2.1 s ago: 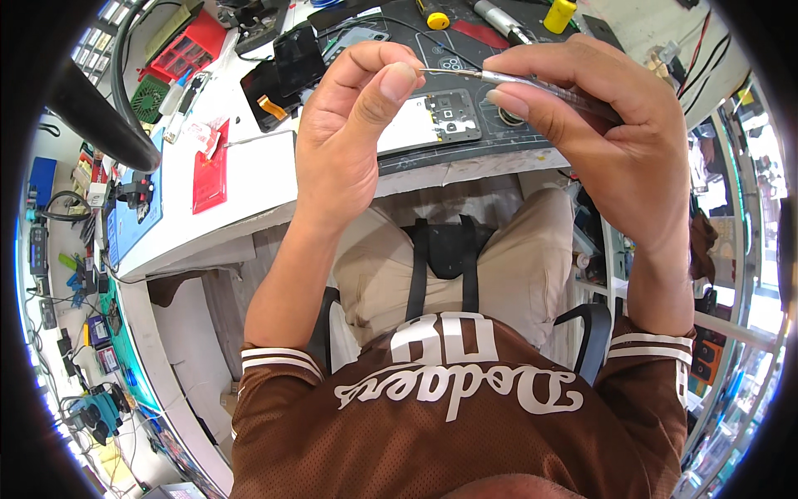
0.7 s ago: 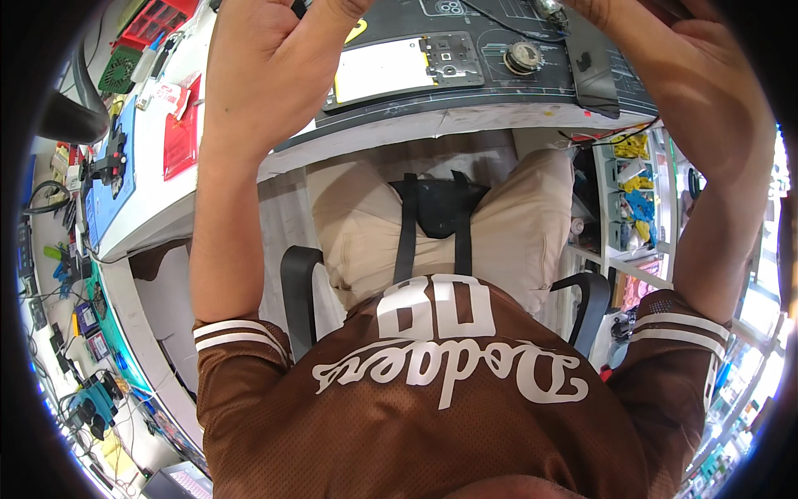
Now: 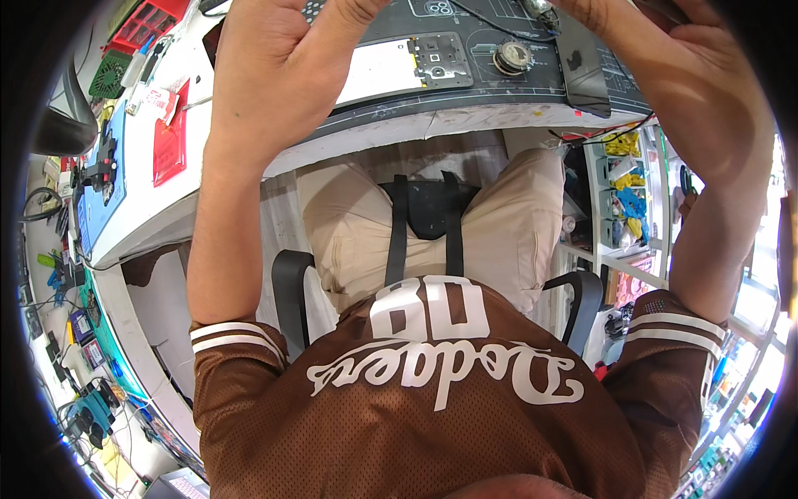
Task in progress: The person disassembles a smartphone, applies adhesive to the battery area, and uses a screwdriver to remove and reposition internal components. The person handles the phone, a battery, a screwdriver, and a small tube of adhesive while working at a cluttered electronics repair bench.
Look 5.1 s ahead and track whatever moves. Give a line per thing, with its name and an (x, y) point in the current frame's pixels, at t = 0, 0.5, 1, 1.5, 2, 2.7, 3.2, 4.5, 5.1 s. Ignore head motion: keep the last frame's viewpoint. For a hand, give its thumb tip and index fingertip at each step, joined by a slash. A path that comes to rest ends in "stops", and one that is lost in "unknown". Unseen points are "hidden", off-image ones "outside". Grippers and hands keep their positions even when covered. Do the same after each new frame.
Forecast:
silver precision screwdriver: hidden hidden hidden hidden (462, 12) (432, 39) (429, 41) (430, 38) hidden
left hand: outside outside outside outside (423, 39)/(409, 23) (406, 54)/(414, 38) (409, 67)/(400, 42) (418, 95)/(385, 36) (409, 98)/(381, 41)
right hand: (570, 15)/(572, 5) (543, 22)/(548, 11) (545, 22)/(552, 16) (537, 16)/(552, 18) (501, 2)/(510, 6) (459, 13)/(470, 5) (463, 16)/(455, 5) (446, 15)/(447, 11) (434, 25)/(428, 16)

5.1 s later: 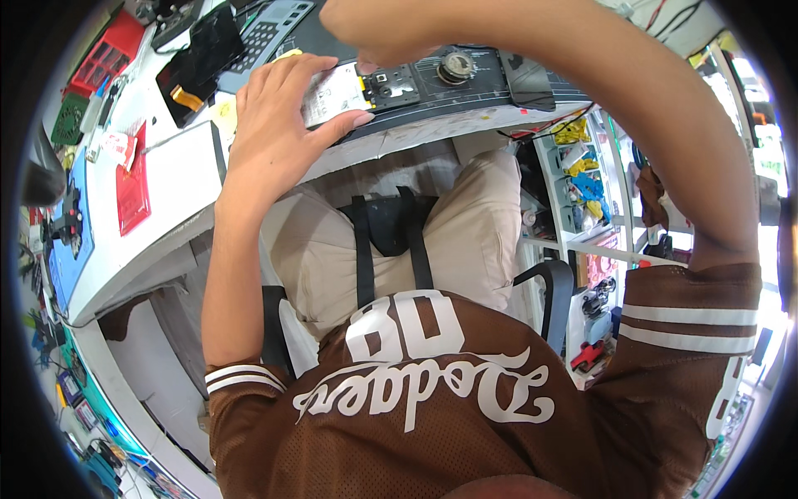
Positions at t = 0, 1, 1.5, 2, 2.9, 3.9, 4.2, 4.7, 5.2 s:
silver precision screwdriver: hidden (537, 68) (463, 40) (473, 43) (386, 78) hidden hidden hidden hidden
left hand: (360, 120)/(329, 67) (438, 50)/(438, 45) (340, 56)/(362, 52) (375, 67)/(375, 54) (357, 102)/(365, 94) (368, 114)/(342, 63) (368, 116)/(346, 65) (366, 114)/(339, 67) (366, 116)/(336, 71)
right hand: (380, 46)/(373, 37) (545, 79)/(533, 60) (461, 13)/outside (490, 44)/(485, 25) (411, 71)/(410, 56) (392, 45)/(375, 43) (402, 47)/(407, 36) (372, 59)/(368, 50) (373, 61)/(381, 49)

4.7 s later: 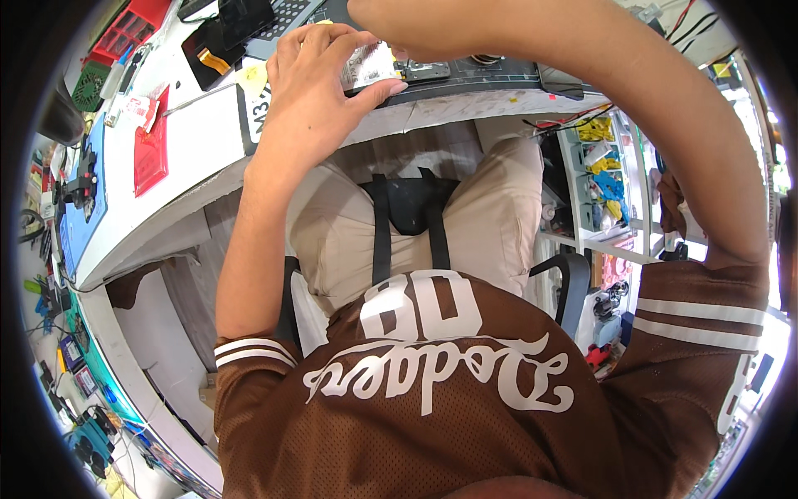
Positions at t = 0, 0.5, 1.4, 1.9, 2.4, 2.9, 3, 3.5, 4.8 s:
silver precision screwdriver: hidden hidden (623, 67) (599, 79) (591, 86) (571, 56) (554, 47) (519, 31) (444, 28)
left hand: (395, 86)/(371, 38) (396, 88)/(368, 43) (491, 65)/(495, 53) (491, 63)/(486, 51) (490, 62)/(488, 54) outside/(472, 7) outside/(470, 0) outside (412, 48)/(418, 38)
right hand: (405, 31)/(402, 23) (406, 34)/(414, 23) (632, 70)/(632, 76) (614, 78)/(610, 89) (604, 82)/(601, 90) (577, 63)/(574, 60) (561, 57)/(560, 47) (521, 41)/(519, 32) (467, 8)/outside

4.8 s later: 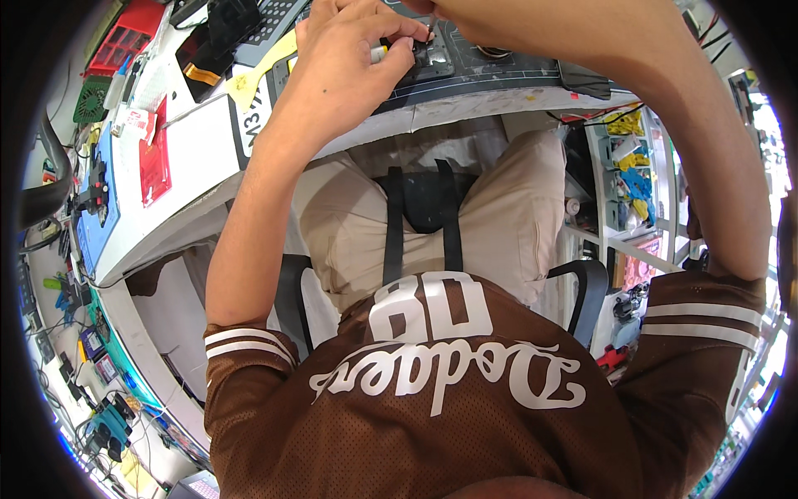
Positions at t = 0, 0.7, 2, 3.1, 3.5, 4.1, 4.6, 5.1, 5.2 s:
silver precision screwdriver: (434, 21) hidden hidden (618, 23) (607, 26) (554, 8) outside outside outside
left hand: (405, 43)/(413, 31) (417, 82)/(385, 15) (448, 66)/(434, 17) (503, 52)/(500, 40) (499, 44)/(493, 34) outside outside outside outside
right hand: outside outside outside (636, 23)/(653, 49) (623, 24)/(639, 45) (568, 14)/(577, 22) outside outside outside

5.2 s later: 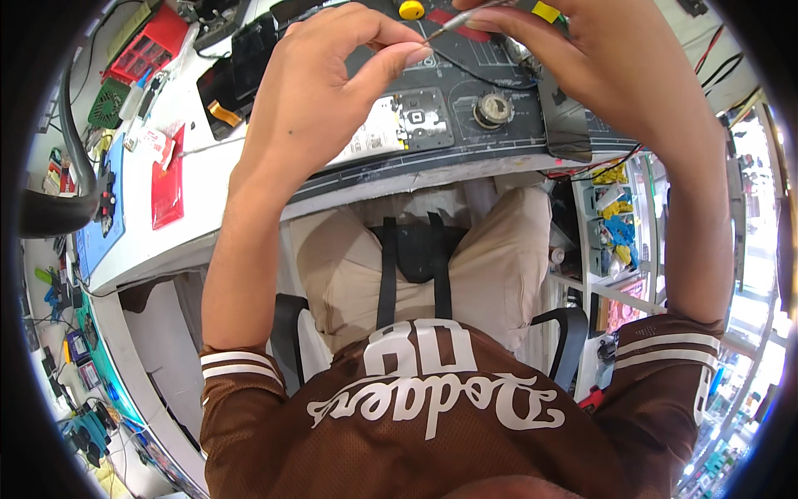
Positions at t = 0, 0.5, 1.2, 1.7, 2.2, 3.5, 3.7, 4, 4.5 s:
silver precision screwdriver: (469, 14) (434, 39) (452, 74) (460, 78) (456, 79) (444, 93) stops
left hand: (416, 54)/(410, 47) (411, 75)/(397, 68) (431, 103)/(429, 94) (433, 112)/(446, 98) (412, 109)/(434, 97) (431, 147)/(410, 75) stops
right hand: (495, 18)/outside (460, 33)/(450, 19) (470, 66)/(468, 54) (482, 70)/(479, 58) (479, 74)/(471, 59) (463, 69)/(459, 56) (473, 71)/(477, 61) (468, 70)/(470, 58) (457, 77)/(455, 60)

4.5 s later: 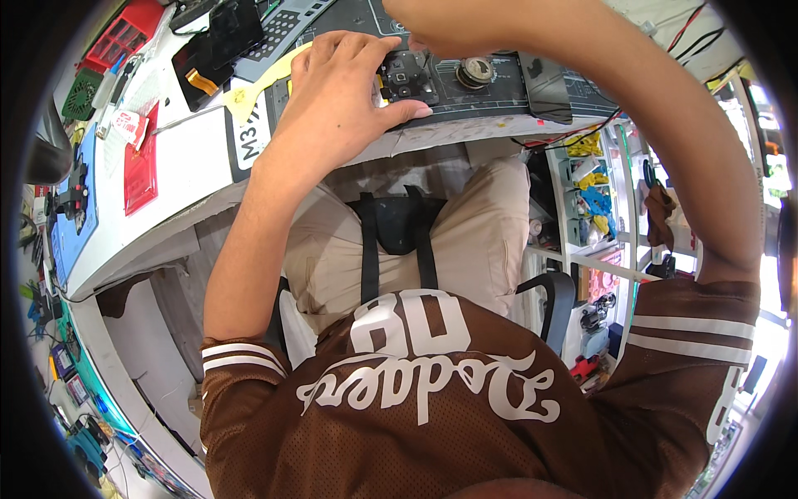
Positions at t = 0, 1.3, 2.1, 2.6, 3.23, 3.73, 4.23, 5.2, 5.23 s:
silver precision screwdriver: (425, 57) (424, 60) hidden hidden (561, 51) (552, 41) (524, 33) (448, 83) (448, 83)
left hand: (414, 108)/(391, 42) (414, 109)/(392, 41) (478, 86)/(482, 75) (473, 76)/(459, 64) (465, 60)/(462, 41) (448, 57)/(450, 36) (432, 56)/(427, 39) (416, 105)/(406, 92) (416, 106)/(404, 93)
right hand: (441, 40)/(438, 26) (443, 38)/(439, 25) (599, 11)/(606, 19) (587, 37)/(595, 41) (563, 62)/(565, 42) (549, 55)/(553, 32) (536, 41)/(535, 26) (493, 79)/(502, 66) (497, 79)/(507, 66)

